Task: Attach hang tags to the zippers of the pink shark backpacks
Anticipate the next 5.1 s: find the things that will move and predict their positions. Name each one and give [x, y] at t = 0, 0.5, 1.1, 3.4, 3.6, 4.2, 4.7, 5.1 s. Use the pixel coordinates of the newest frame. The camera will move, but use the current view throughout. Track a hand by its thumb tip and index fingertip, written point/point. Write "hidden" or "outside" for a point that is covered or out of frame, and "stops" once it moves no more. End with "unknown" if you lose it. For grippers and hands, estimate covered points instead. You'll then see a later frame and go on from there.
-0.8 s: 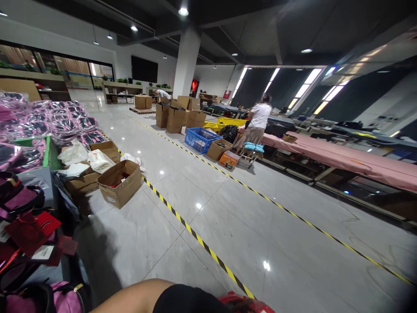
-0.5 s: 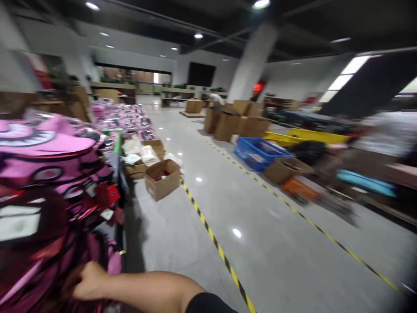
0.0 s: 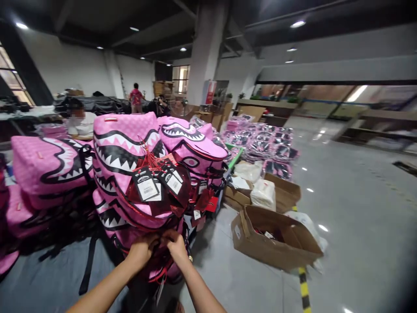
dark red hang tag with white label: hidden hidden hidden hidden hidden hidden [134, 265] [138, 251]
left hand: [155, 241]/[159, 240] [155, 242]/[159, 240] [154, 242]/[159, 237] [32, 233]/[43, 227] [76, 243]/[84, 238] [140, 231]/[146, 230] [134, 253]/[142, 232] [139, 236]/[145, 233]
right hand: [164, 240]/[162, 237] [164, 239]/[163, 236] [164, 236]/[165, 234] [149, 234]/[147, 230] [146, 240]/[147, 228] [154, 229]/[155, 226] [160, 225]/[166, 222] [150, 235]/[150, 231]

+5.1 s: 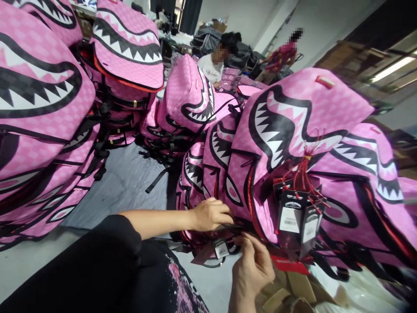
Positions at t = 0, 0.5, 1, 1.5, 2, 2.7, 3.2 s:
dark red hang tag with white label: [218, 231] [221, 233] [223, 236] [223, 237] [226, 238] [229, 236] [233, 243]
left hand: [229, 223]/[231, 224] [236, 231]/[236, 229] [230, 226]/[234, 229] [230, 227]/[233, 228] [229, 226]/[232, 225] [227, 224]/[230, 225] [235, 228]/[238, 229]
right hand: [246, 238]/[247, 235] [247, 237]/[242, 231] [246, 239]/[239, 233] [245, 237]/[237, 231] [244, 236]/[236, 235] [245, 236]/[240, 234] [248, 238]/[244, 233]

